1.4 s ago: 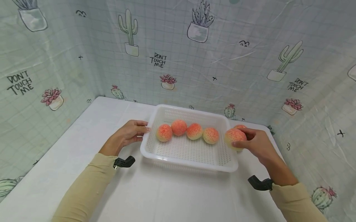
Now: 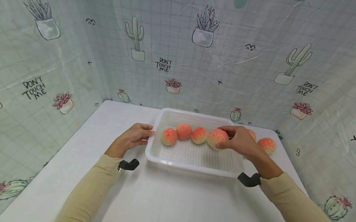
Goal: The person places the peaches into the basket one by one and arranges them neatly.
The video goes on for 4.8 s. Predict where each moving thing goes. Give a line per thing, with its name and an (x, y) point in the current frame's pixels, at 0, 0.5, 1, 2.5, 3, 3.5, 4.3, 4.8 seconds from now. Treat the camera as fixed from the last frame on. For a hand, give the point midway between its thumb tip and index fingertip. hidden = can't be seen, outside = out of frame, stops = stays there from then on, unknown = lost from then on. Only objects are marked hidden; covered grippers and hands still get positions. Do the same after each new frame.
orange-yellow peach: (218, 139) (208, 138) (198, 139) (179, 139) (173, 139) (173, 139) (171, 144) (170, 147)
right hand: (215, 138) (205, 138) (195, 139) (174, 140) (170, 141) (169, 141) (166, 146) (165, 149)

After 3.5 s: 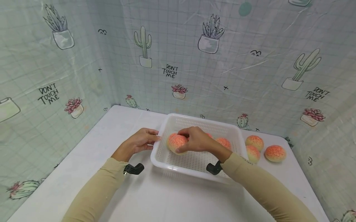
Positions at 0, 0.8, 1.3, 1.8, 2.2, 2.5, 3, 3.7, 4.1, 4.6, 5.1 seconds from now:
orange-yellow peach: (178, 144) (176, 148) (175, 152) (173, 155) (173, 156) (172, 158) (171, 158) (174, 159) stops
right hand: (174, 145) (172, 150) (171, 153) (169, 155) (169, 156) (169, 157) (168, 157) (174, 158) (188, 146) (221, 133) (247, 131)

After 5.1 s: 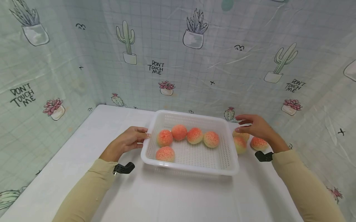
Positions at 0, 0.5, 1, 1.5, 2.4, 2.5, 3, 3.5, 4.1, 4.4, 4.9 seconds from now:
orange-yellow peach: (239, 145) (239, 145) (239, 145) (239, 145) (245, 142) (245, 141) (244, 138) (237, 136) (226, 137) (220, 137) (212, 136)
right hand: (234, 125) (242, 133) (240, 143) (239, 143) (245, 140) (245, 139) (241, 137) (234, 135) (223, 135) (216, 136) (208, 135)

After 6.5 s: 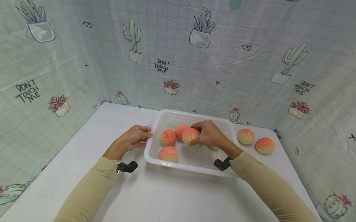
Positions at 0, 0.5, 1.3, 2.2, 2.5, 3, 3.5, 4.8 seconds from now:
orange-yellow peach: (191, 137) (188, 139) (184, 142) (182, 145) (182, 145) (182, 146) (187, 145) (187, 145)
right hand: (187, 138) (184, 140) (181, 144) (180, 147) (179, 146) (178, 146) (191, 136) (270, 136)

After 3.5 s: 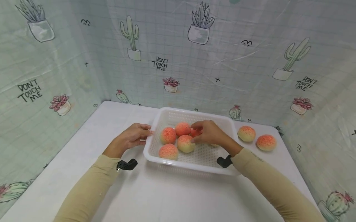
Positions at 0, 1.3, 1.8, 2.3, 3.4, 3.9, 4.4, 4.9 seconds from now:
orange-yellow peach: (266, 142) (266, 142) (267, 143) (269, 143) (268, 138) (260, 136) (255, 134) (249, 134)
right hand: (190, 135) (272, 133) (268, 140) (271, 141) (269, 135) (259, 134) (255, 132) (248, 134)

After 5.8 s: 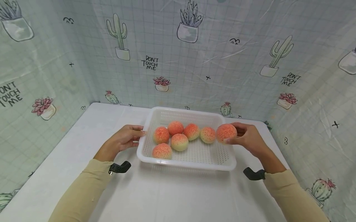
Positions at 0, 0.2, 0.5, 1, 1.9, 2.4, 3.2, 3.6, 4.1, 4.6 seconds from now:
orange-yellow peach: (226, 134) (224, 136) (219, 138) (211, 142) (203, 146) (199, 148) (195, 152) (194, 153) (193, 155) (190, 154)
right hand: (224, 134) (221, 135) (217, 137) (209, 141) (201, 145) (196, 148) (193, 152) (191, 154) (191, 156) (189, 153)

